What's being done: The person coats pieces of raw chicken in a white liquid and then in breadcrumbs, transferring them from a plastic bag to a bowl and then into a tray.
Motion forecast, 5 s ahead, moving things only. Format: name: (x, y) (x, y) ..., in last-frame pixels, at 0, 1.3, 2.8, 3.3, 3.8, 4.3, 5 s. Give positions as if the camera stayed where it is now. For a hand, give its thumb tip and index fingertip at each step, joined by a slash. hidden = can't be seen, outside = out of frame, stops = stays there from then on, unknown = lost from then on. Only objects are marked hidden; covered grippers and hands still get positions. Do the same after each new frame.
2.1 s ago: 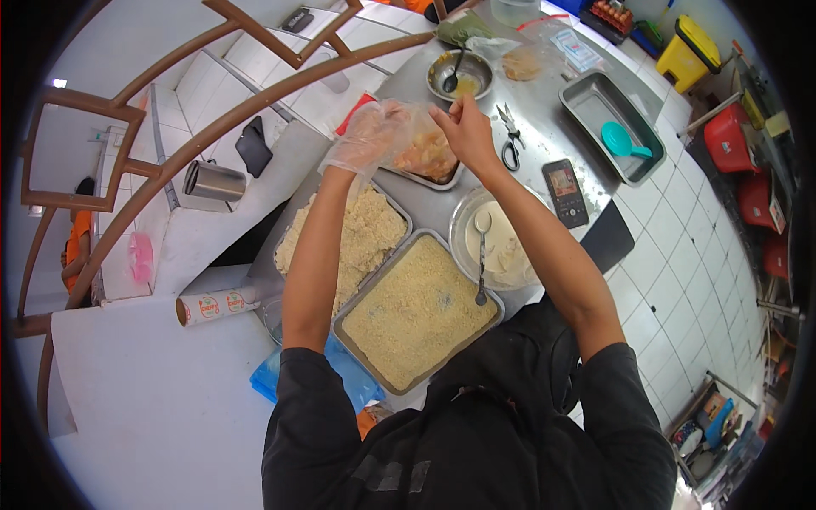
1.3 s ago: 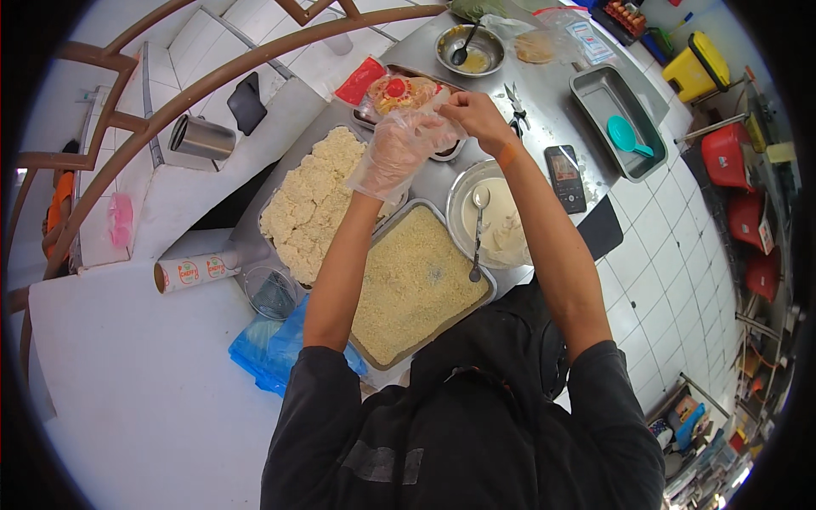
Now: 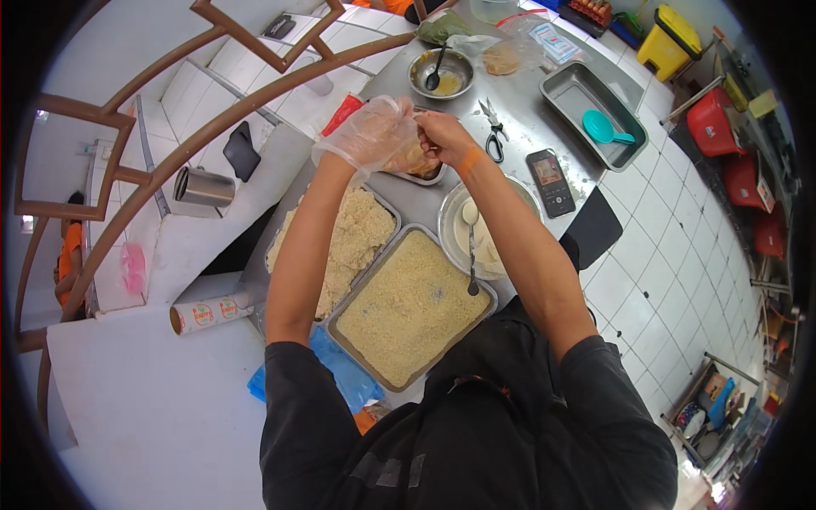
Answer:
clear plastic bag of raw chicken: (411, 148) (397, 142) (412, 131) (411, 128) (386, 135) (388, 134) (386, 142)
left hand: (405, 123)/(401, 116) (379, 83)/(374, 95) (377, 87)/(358, 105) (380, 113)/(378, 119) (349, 76)/(357, 94) (339, 85)/(326, 102) (407, 281)/(413, 280)
right hand: (409, 122)/(416, 128) (406, 123)/(413, 116) (377, 141)/(380, 138) (382, 137)/(385, 137) (396, 142)/(403, 143) (479, 146)/(473, 140) (553, 344)/(548, 343)

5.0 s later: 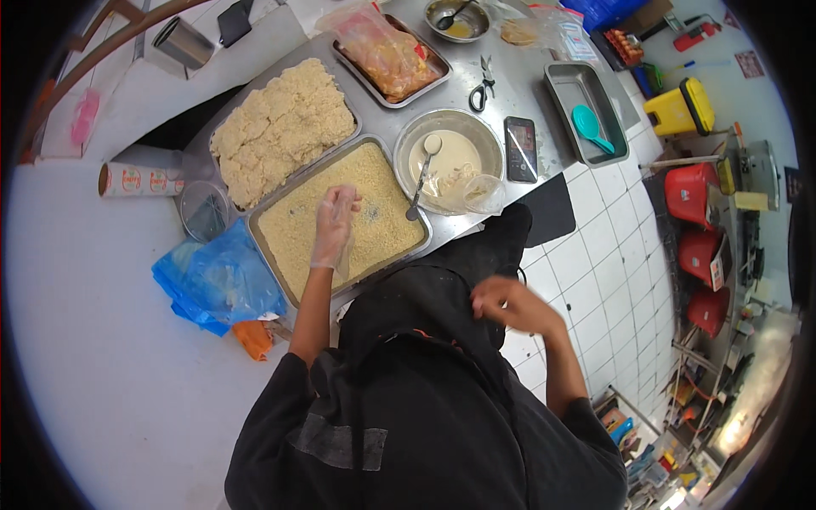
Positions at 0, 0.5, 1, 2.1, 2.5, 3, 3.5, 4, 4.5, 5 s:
clear plastic bag of raw chicken: (380, 51) (380, 51) (380, 51) (380, 51) (380, 51) (384, 54) (398, 45) (403, 54) (400, 56) (397, 46)
left hand: (349, 185)/(355, 190) (358, 212)/(362, 220) (477, 200)/(454, 212) (474, 235)/(459, 243) (393, 210)/(390, 229) (340, 20)/(338, 27) outside/(381, 8) (387, 17)/(387, 30) (387, 17)/(387, 29) (370, 6)/(373, 15)
right hand: (483, 295)/(477, 294) (453, 173)/(455, 167) (480, 141)/(457, 147) (468, 164)/(476, 163) (470, 190)/(469, 188) (463, 181)/(460, 178) (488, 140)/(478, 127) (394, 46)/(395, 43) (385, 41)/(387, 29) (396, 43)/(393, 32)

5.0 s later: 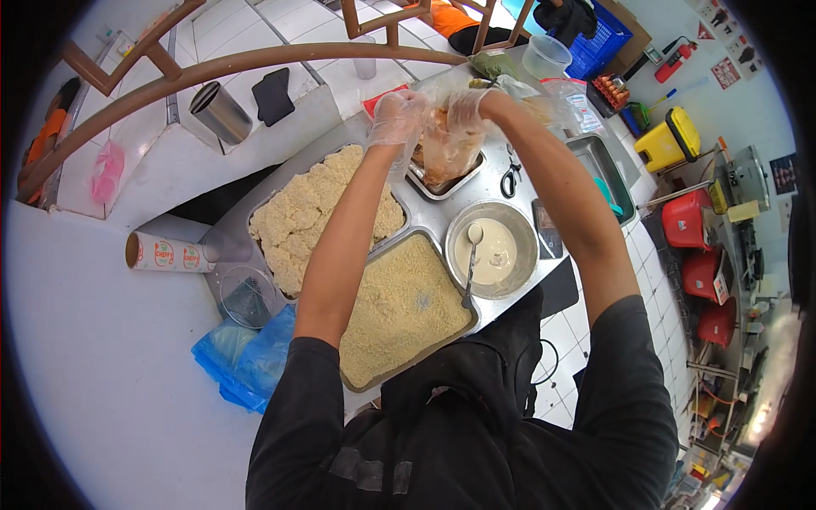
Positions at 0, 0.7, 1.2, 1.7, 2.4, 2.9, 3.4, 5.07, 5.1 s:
handful of raw chicken pieces: hidden (469, 104) (516, 173) (523, 238) (501, 256) stops
left hand: (422, 99)/(421, 106) (423, 94)/(422, 103) (422, 99)/(421, 104) (427, 92)/(423, 100) (433, 102)/(431, 109) (432, 109)/(424, 115) (433, 113)/(430, 117) (431, 122)/(429, 124) (430, 120)/(428, 123)
right hand: (450, 142)/(442, 126) (466, 94)/(472, 93) (518, 172)/(521, 165) (520, 245)/(516, 227) (523, 181)/(518, 172) (440, 131)/(437, 129) (439, 130)/(433, 123) (442, 138)/(438, 136) (441, 136)/(437, 134)

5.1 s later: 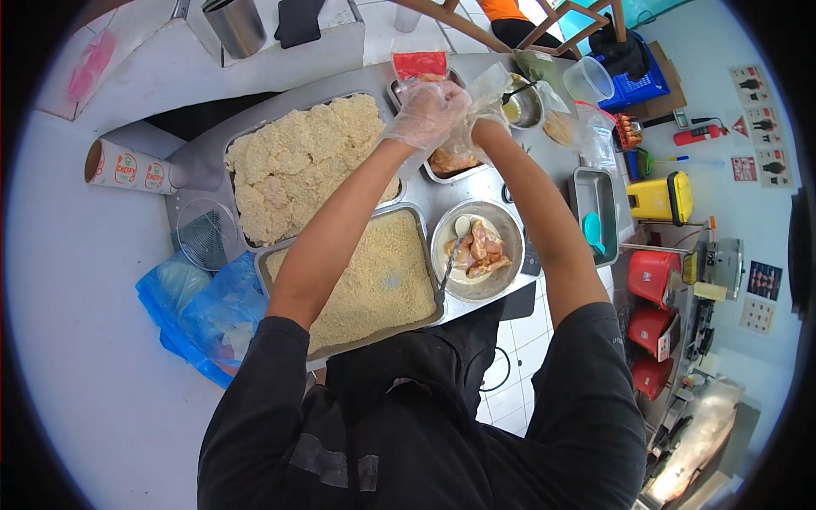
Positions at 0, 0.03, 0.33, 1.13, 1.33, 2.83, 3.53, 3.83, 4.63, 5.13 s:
clear plastic bag of raw chicken: (464, 130) (462, 130) (460, 131) (459, 135) (461, 134) (484, 139) (469, 130) (463, 138) stops
left hand: (464, 102)/(459, 103) (463, 100)/(457, 101) (457, 91)/(453, 94) (459, 96)/(452, 98) (457, 98)/(450, 101) (472, 90)/(461, 94) (452, 92)/(447, 100) (442, 120)/(436, 123) (452, 123)/(446, 123) (455, 128)/(448, 126)
right hand: (460, 118)/(455, 114) (459, 116)/(455, 112) (459, 109)/(455, 104) (457, 110)/(456, 103) (456, 111)/(456, 103) (494, 240)/(499, 219) (462, 118)/(461, 109) (441, 132)/(440, 120) (443, 135)/(439, 122) (436, 134)/(432, 124)

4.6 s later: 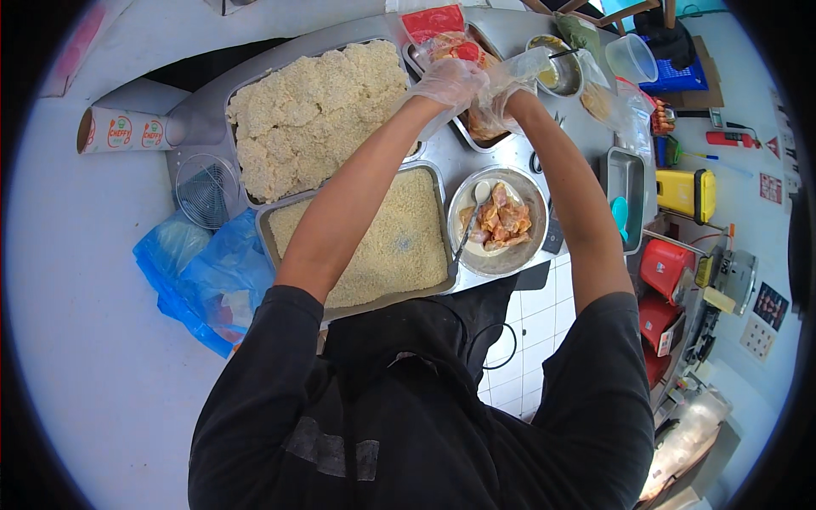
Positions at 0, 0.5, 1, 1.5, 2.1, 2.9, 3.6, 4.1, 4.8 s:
clear plastic bag of raw chicken: (495, 99) (492, 104) (494, 99) (529, 96) (526, 100) (528, 99) (513, 83) (512, 90) (503, 95)
handful of raw chicken pieces: hidden hidden hidden hidden (495, 107) (500, 109) (512, 94) (544, 71) (508, 209)
left hand: (484, 81)/(477, 80) (487, 87)/(479, 83) (482, 86)/(474, 87) (520, 76)/(512, 75) (476, 90)/(468, 91) (486, 97)/(483, 93) (476, 93)/(465, 87) (505, 68)/(496, 67) (493, 46)/(487, 49)
right hand: (472, 91)/(468, 78) (464, 90)/(461, 78) (463, 88)/(460, 79) (504, 99)/(497, 89) (513, 107)/(502, 108) (526, 110)/(516, 110) (540, 95)/(528, 81) (572, 77)/(563, 48) (535, 210)/(534, 195)

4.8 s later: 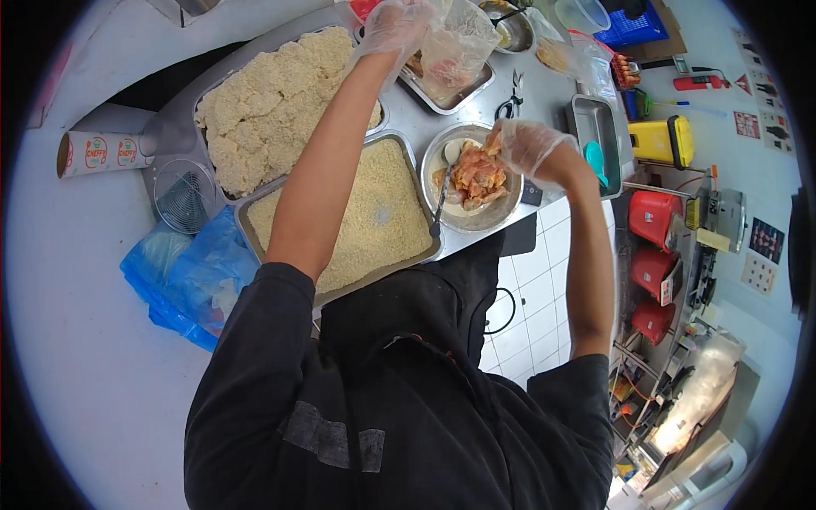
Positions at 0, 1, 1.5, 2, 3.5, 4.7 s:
clear plastic bag of raw chicken: (454, 51) (455, 46) (468, 60) (467, 69) (451, 38) (451, 38)
handful of raw chicken pieces: (481, 163) (480, 168) (480, 168) (480, 168) (480, 168) (463, 148)
left hand: (438, 10)/(435, 16) (436, 13)/(430, 17) (434, 42)/(428, 46) (442, 54)/(438, 59) (438, 157)/(426, 150) (472, 283)/(465, 277)
right hand: (506, 156)/(503, 143) (534, 119)/(527, 105) (435, 62)/(434, 46) (440, 78)/(444, 67) (500, 181)/(508, 171) (450, 183)/(452, 174)

